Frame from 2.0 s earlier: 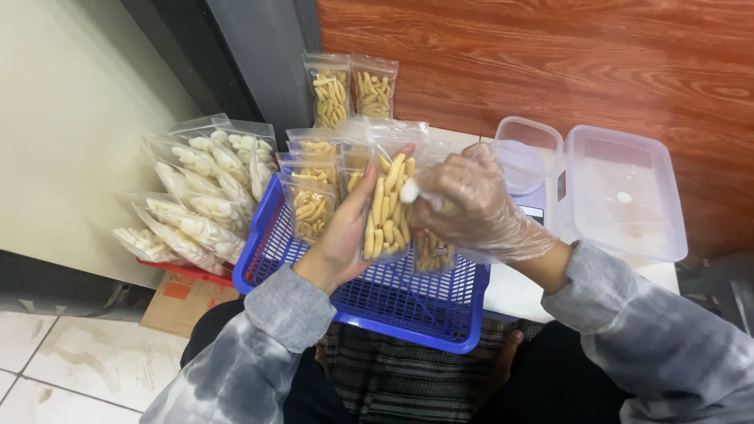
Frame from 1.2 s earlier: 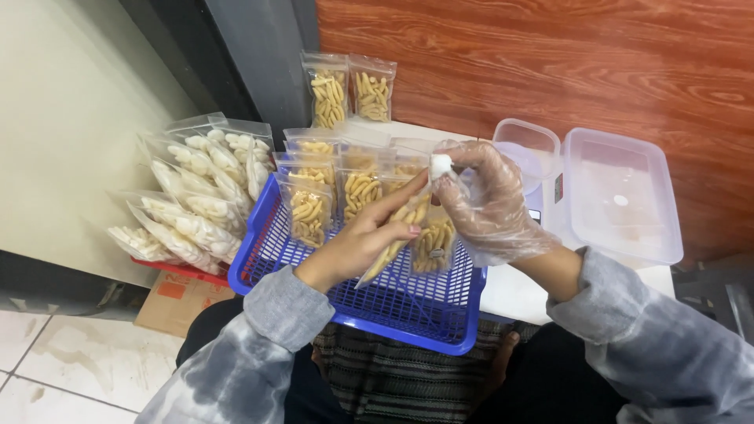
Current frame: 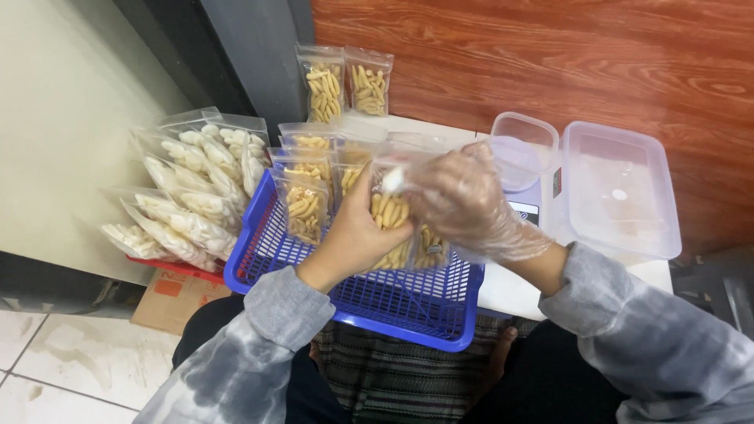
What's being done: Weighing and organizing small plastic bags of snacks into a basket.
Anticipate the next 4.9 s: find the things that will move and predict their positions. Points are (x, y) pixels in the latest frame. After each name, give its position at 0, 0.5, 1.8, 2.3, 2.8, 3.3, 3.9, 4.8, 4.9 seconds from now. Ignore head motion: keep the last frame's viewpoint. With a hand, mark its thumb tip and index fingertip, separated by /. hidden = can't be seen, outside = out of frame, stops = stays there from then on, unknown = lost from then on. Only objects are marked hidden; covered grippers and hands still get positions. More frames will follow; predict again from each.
clear zip bag of yellow snack sticks: (391, 214) (397, 214) (381, 208) (381, 205) (387, 209) (351, 185) (372, 227) (399, 228) (399, 227)
crumpled white tissue: (394, 180) (398, 174) (385, 207) (363, 273) (384, 220) (443, 146) (444, 195) (453, 209) (454, 205)
left hand: (412, 225)/(404, 168) (414, 233)/(412, 182) (351, 152)/(416, 153) (360, 157)/(385, 126) (373, 163)/(417, 158) (372, 169)/(354, 150) (383, 223)/(382, 215) (393, 225)/(402, 195) (392, 228)/(404, 192)
right hand: (400, 181)/(403, 169) (410, 174)/(409, 173) (397, 208)/(384, 200) (380, 263)/(357, 257) (390, 224)/(381, 212) (448, 171)/(432, 153) (457, 200)/(429, 204) (444, 220)/(449, 200) (439, 212)/(445, 192)

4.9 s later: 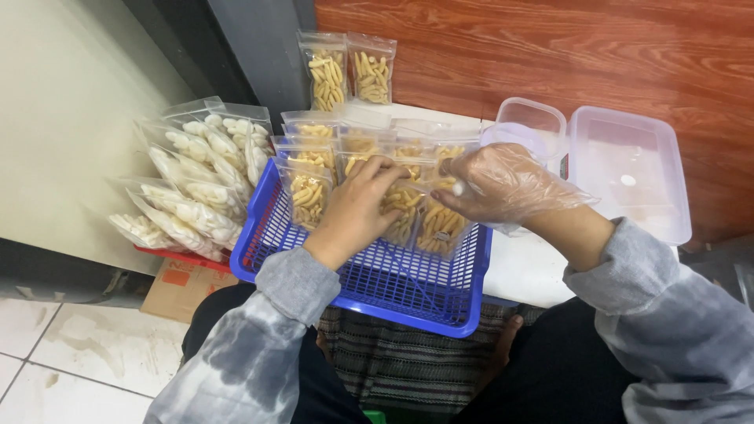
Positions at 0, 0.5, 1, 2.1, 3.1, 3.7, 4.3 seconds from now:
clear zip bag of yellow snack sticks: (403, 212) (403, 209) (402, 213) (403, 188) (401, 198) (425, 194) (425, 195)
clear zip bag of yellow snack sticks: (372, 72) (372, 72) (372, 72) (360, 57) (525, 10) (570, 109) (547, 130)
crumpled white tissue: (458, 188) (454, 180) (455, 183) hidden (623, 24) (639, 117) (613, 140)
left hand: (395, 213)/(407, 176) (395, 214)/(408, 167) (404, 202)/(408, 158) (411, 206)/(406, 180) (407, 202)/(404, 190) (425, 200)/(417, 191) (427, 207)/(422, 198)
right hand: (442, 196)/(448, 176) (433, 177)/(441, 162) (432, 177)/(433, 163) (389, 38)/(410, 38) (608, 7)/outside (635, 107)/(625, 96) (605, 134)/(593, 121)

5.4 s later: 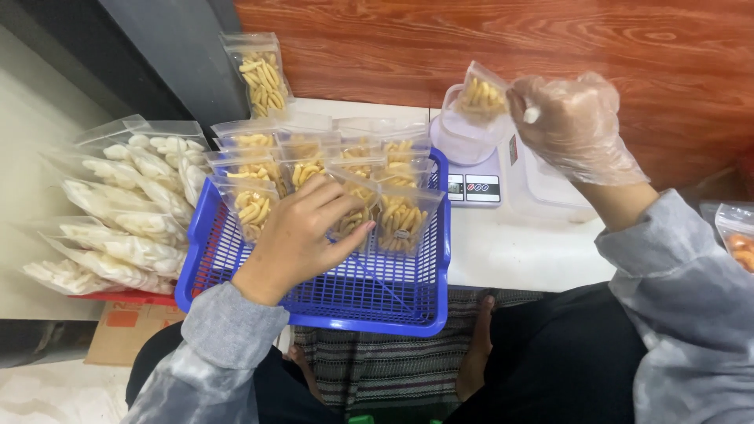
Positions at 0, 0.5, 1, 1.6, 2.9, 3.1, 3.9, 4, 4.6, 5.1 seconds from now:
clear zip bag of yellow snack sticks: (482, 95) (375, 201) (350, 197) (347, 205) (346, 196) (340, 196) (349, 192) (346, 195) (348, 201) (342, 199)
crumpled white tissue: (531, 114) (472, 218) (368, 193) (341, 187) (358, 151) (348, 166) (365, 142) (359, 149) (348, 166) (360, 141)
left hand: (366, 221)/(362, 209) (385, 218)/(355, 156) (373, 219)/(355, 185) (367, 222)/(359, 151) (357, 209)/(339, 141) (361, 209)/(349, 165) (360, 212)/(346, 165) (357, 211)/(345, 166) (363, 220)/(347, 172) (358, 215)/(341, 154)
right hand: (521, 79)/(524, 99) (420, 185)/(421, 190) (391, 185)/(380, 189) (354, 187)/(349, 194) (364, 160)/(367, 162) (347, 168)/(349, 174) (368, 154)/(368, 147) (362, 162)/(360, 155) (352, 175)/(345, 170) (360, 151)/(361, 139)

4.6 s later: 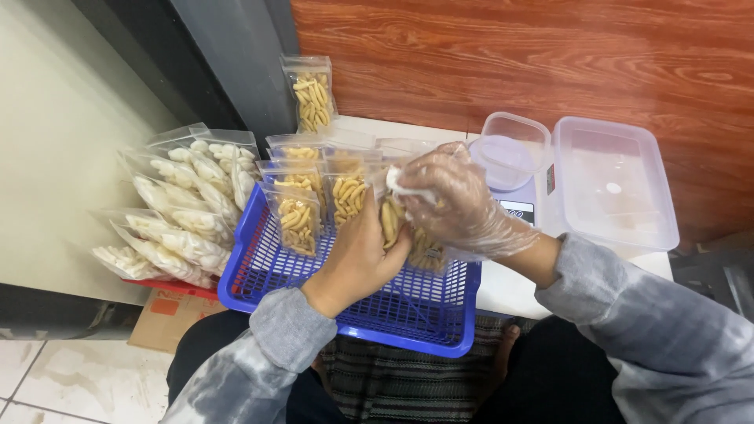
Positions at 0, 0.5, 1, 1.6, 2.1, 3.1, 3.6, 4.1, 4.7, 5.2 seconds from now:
clear zip bag of yellow snack sticks: (391, 214) (388, 212) (364, 207) (375, 226) (378, 220) (361, 175) (373, 177) (376, 174) (369, 174) (390, 198)
crumpled white tissue: (397, 181) (410, 159) (377, 211) (369, 215) (389, 181) (371, 242) (385, 221) (390, 201) (365, 237) (407, 156)
left hand: (405, 233)/(393, 187) (402, 228)/(391, 171) (359, 182)/(393, 182) (346, 164)/(413, 198) (357, 167)/(407, 181) (323, 163)/(377, 154) (336, 172)/(385, 165) (392, 213)/(377, 166) (336, 162)/(389, 158) (395, 209)/(388, 157)
right hand: (400, 190)/(395, 185) (408, 169)/(410, 158) (382, 217)/(384, 209) (385, 212)/(371, 208) (401, 187)/(390, 175) (382, 235)/(372, 230) (394, 202)/(382, 186) (399, 190)/(391, 187) (382, 240)/(375, 236) (411, 163)/(416, 153)

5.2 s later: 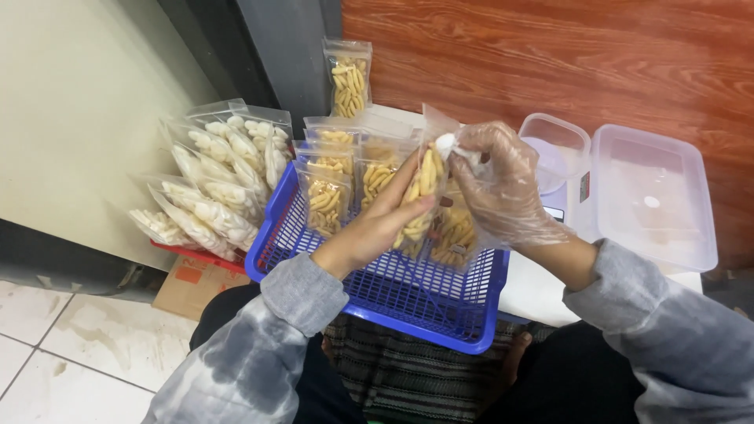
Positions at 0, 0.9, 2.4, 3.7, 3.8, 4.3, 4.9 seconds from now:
clear zip bag of yellow snack sticks: (424, 186) (416, 199) (405, 201) (406, 206) (405, 203) (400, 203) (388, 194)
crumpled white tissue: (445, 145) (433, 166) (411, 186) (427, 174) (439, 152) (418, 188) (398, 239)
left hand: (429, 197)/(424, 145) (420, 221)/(433, 146) (434, 209)/(415, 172) (430, 212)/(419, 169) (424, 208)/(413, 164) (403, 177)/(409, 129) (360, 145)/(414, 145)
right hand: (449, 153)/(455, 142) (417, 171)/(432, 165) (425, 183)/(423, 190) (440, 176)/(440, 176) (449, 153)/(448, 156) (427, 185)/(425, 188) (411, 235)/(406, 236)

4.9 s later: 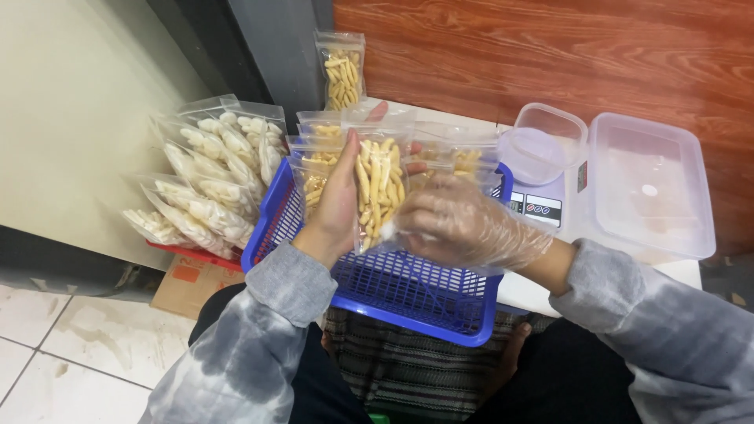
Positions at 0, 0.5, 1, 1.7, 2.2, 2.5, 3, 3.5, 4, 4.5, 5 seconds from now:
clear zip bag of yellow snack sticks: (379, 186) (396, 200) (397, 213) (377, 189) (395, 223) (396, 223) (338, 171) (365, 196) (364, 212) (371, 206) (376, 206)
crumpled white tissue: (390, 231) (377, 226) (412, 168) (391, 239) (409, 171) (423, 148) (442, 144) (428, 156) (428, 158) (425, 162) (422, 163)
left hand: (350, 137)/(405, 136) (369, 141)/(412, 126) (360, 147)/(428, 154) (337, 123)/(404, 129) (390, 154)/(421, 170) (391, 162)/(429, 196) (350, 145)/(342, 126) (367, 181)/(371, 169) (361, 195)/(362, 182) (361, 184)/(362, 179) (357, 197)/(368, 169)
right hand: (403, 227)/(397, 228) (395, 216)/(382, 212) (429, 166)/(420, 159) (398, 240)/(398, 238) (422, 175)/(416, 165) (429, 157)/(430, 148) (441, 152)/(446, 137) (435, 159)/(433, 149) (436, 162)/(434, 151) (431, 161)/(431, 153) (426, 166)/(426, 155)

